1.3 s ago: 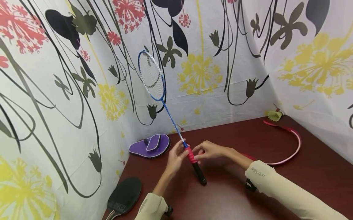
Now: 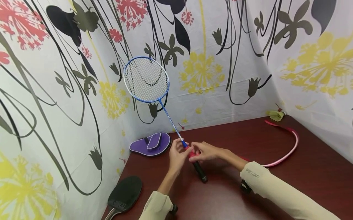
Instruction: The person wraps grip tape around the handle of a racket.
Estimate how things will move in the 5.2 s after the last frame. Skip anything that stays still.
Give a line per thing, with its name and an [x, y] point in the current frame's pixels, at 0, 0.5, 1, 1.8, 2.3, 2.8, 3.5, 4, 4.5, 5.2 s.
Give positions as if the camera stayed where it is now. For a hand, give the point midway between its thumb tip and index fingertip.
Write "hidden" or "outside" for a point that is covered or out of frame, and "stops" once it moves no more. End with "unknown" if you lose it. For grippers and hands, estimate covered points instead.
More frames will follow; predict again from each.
pink grip tape: [271, 164] [269, 163] [273, 161] [270, 162] [268, 162] [267, 162] [262, 161] [261, 161] [263, 160] [257, 160]

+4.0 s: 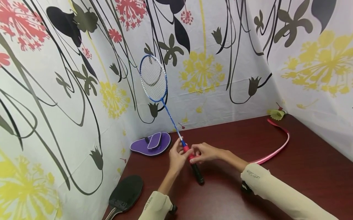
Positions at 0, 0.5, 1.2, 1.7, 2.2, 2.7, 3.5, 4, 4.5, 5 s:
blue badminton racket: [168, 111] [166, 111] [165, 111] [167, 110] [165, 112] [159, 115] [161, 115] [164, 112] stops
pink grip tape: [261, 161] [263, 159] [257, 160] [256, 161] [253, 161] [254, 159] [254, 158] [253, 159] [247, 159] [244, 160]

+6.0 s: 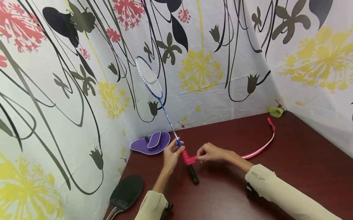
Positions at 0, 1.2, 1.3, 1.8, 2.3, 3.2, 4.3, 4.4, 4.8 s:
blue badminton racket: [165, 111] [167, 110] [166, 111] [165, 111] [160, 112] [161, 112] [156, 116] [156, 115] [160, 112]
pink grip tape: [248, 156] [241, 159] [240, 159] [242, 156] [248, 157] [242, 157] stops

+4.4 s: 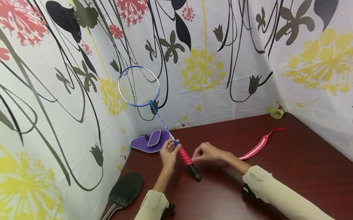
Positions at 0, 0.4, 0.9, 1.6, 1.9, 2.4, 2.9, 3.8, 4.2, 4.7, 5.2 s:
blue badminton racket: [157, 114] [162, 111] [165, 108] [167, 107] [166, 107] [164, 108] [162, 109] stops
pink grip tape: [244, 158] [244, 157] [242, 158] [239, 158] [239, 158] [240, 157] [187, 162] [187, 160] stops

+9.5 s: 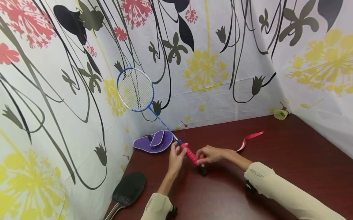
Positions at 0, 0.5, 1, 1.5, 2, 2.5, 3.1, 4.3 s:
blue badminton racket: [157, 116] [160, 114] [155, 118] [156, 117] [158, 118] [157, 116] [164, 115] [162, 119]
pink grip tape: [191, 156] [193, 157] [193, 158] [194, 158] [194, 158] [193, 156] [200, 154] [200, 153]
left hand: [187, 145] [191, 144] [189, 146] [188, 145] [188, 147] [189, 146] [195, 140] [193, 141]
right hand: [200, 163] [201, 164] [203, 163] [205, 161] [203, 164] [204, 163] [208, 159] [209, 159]

